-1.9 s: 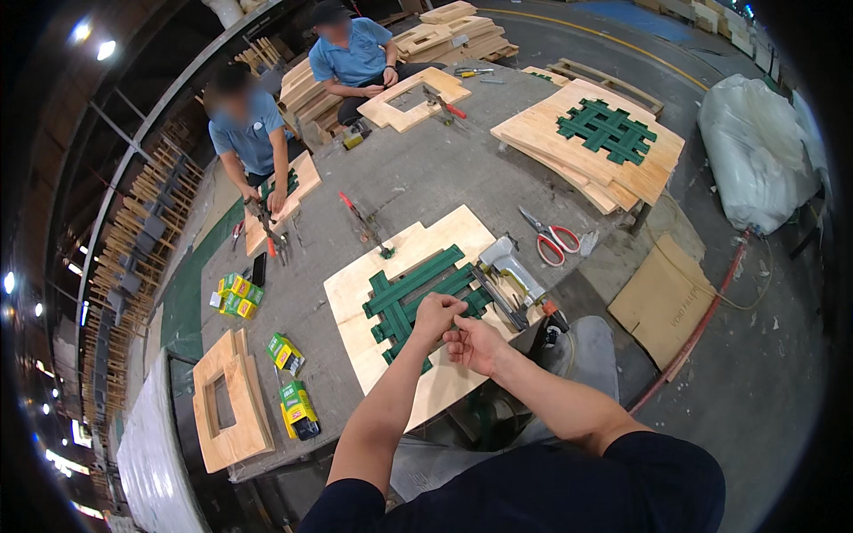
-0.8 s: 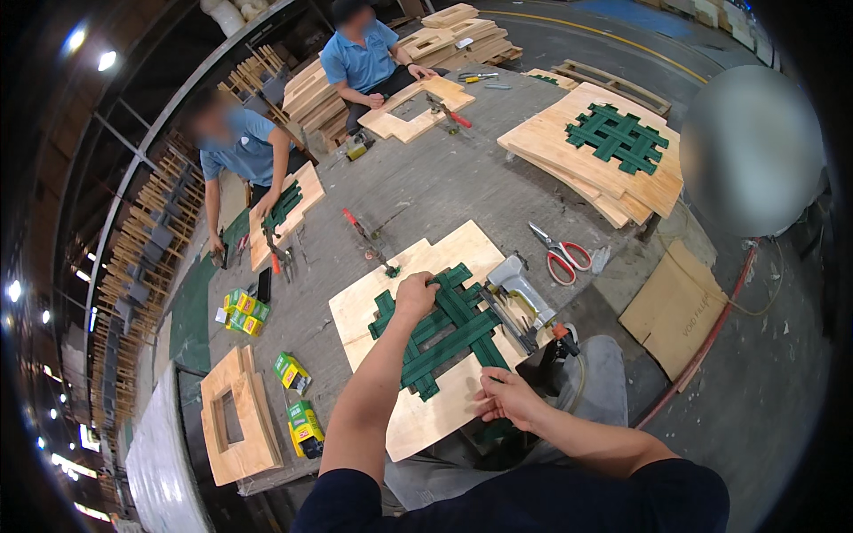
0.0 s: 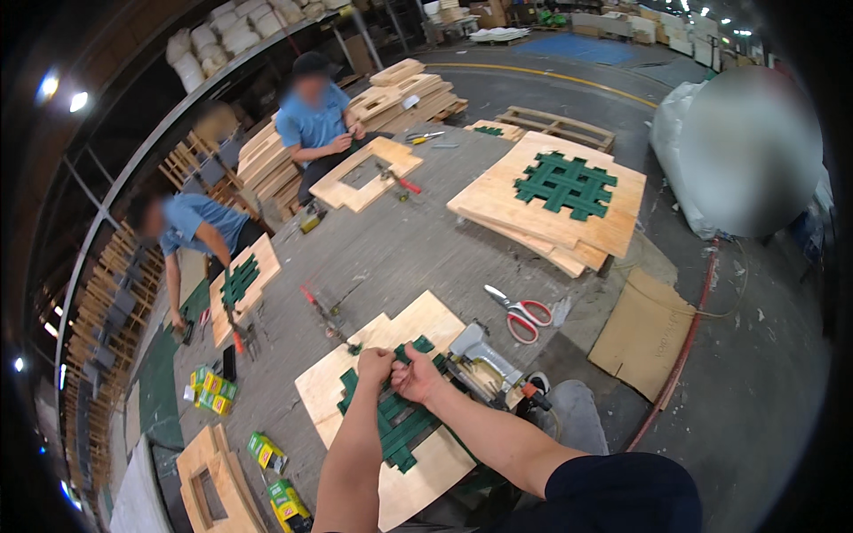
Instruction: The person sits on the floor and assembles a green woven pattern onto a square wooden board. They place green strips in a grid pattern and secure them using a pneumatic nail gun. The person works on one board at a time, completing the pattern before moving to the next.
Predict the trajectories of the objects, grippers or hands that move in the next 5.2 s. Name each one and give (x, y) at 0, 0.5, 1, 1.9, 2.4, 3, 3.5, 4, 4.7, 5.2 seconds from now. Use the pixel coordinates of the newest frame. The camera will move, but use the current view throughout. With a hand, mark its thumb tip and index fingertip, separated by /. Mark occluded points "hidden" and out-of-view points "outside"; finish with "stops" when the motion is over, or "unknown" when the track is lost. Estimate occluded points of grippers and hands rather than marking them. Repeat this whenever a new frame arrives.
long green webbing strap: (437, 410) (428, 398) (440, 399) (452, 398) (457, 397) (458, 401) (456, 398) (453, 391) (462, 391) (461, 391)
pneumatic staple gun: (482, 362) (482, 362) (482, 362) (482, 362) (482, 362) (482, 362) (482, 362) (473, 353) (414, 344) (405, 350)
left hand: (394, 352)/(390, 356) (386, 353)/(378, 327) (386, 345)/(380, 342) (386, 347)/(384, 344) (392, 350)/(391, 349) (406, 363)/(392, 346) (409, 360)/(395, 345) (404, 359)/(392, 342) (408, 359)/(394, 343) (395, 363)/(389, 353)
right hand: (409, 338)/(395, 357) (426, 424)/(424, 415) (447, 451)/(442, 441) (399, 345)/(395, 339) (398, 342)/(396, 340) (395, 338)/(394, 334) (494, 343)/(505, 334) (468, 352)/(476, 338) (388, 336)/(396, 332) (384, 345)/(389, 341)

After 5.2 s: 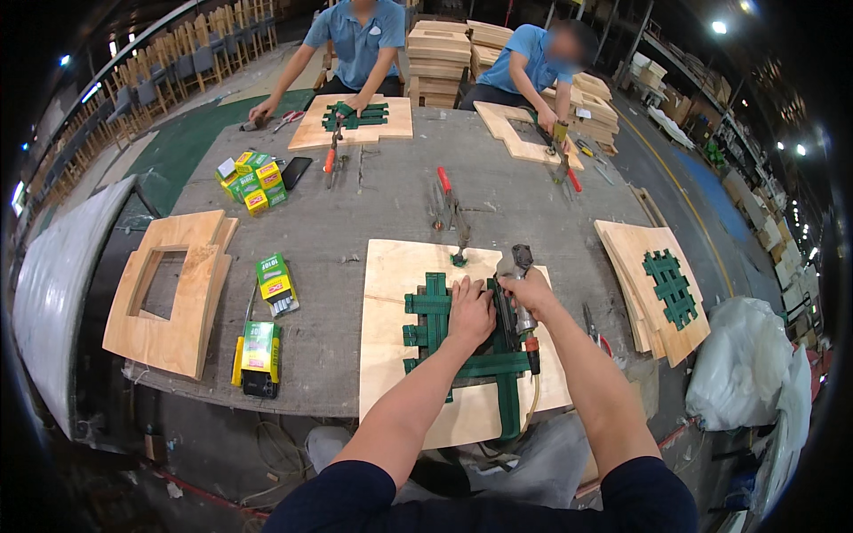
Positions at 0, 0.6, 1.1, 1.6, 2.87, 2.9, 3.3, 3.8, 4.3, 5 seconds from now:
long green webbing strap: (505, 365) (502, 359) (503, 365) (509, 372) (506, 377) (506, 377) (509, 378) (507, 378) (507, 385) (502, 375)
pneumatic staple gun: (520, 300) (516, 297) (525, 301) (550, 305) stops
left hand: (492, 301)/(491, 288) (480, 288)/(480, 281) (497, 476)/(504, 468) (515, 441)/(507, 426) (495, 437)/(520, 407) (498, 432)/(526, 401) (492, 430)/(524, 405) (493, 431)/(524, 412) (493, 461)/(513, 447) (510, 428)/(513, 422)
right hand: (499, 280)/(503, 280) (493, 278)/(498, 277) (502, 282)/(508, 277) (541, 287)/(554, 293) (504, 419)/(494, 427) (503, 421)/(493, 428) (510, 441)/(502, 446) (508, 448)/(501, 454) (499, 441)/(495, 449) (507, 443)/(510, 444)

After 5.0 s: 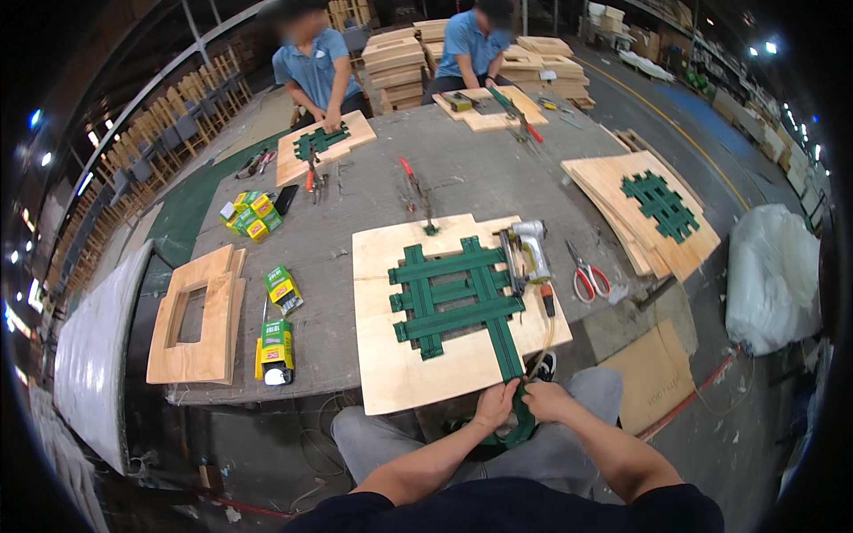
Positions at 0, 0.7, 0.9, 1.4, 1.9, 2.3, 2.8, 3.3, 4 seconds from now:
pneumatic staple gun: (528, 255) (543, 255) (578, 271) (534, 352) (534, 355) (522, 361) (556, 361) (535, 351) (524, 351)
left hand: (518, 378)/(522, 374) (522, 384)/(518, 382) (522, 381)/(518, 382) (524, 381)/(521, 373) (526, 383)/(525, 374) (524, 383)/(521, 373) (520, 379)/(523, 389) (491, 290)/(499, 299) (489, 287)/(499, 295)
right hand: (521, 396)/(527, 398) (538, 252)/(549, 248) (563, 256)/(571, 250) (519, 345)/(526, 334) (519, 351)/(529, 332) (506, 359)/(518, 334) (541, 350)/(549, 337) (517, 344)/(528, 325) (504, 347)/(515, 328)

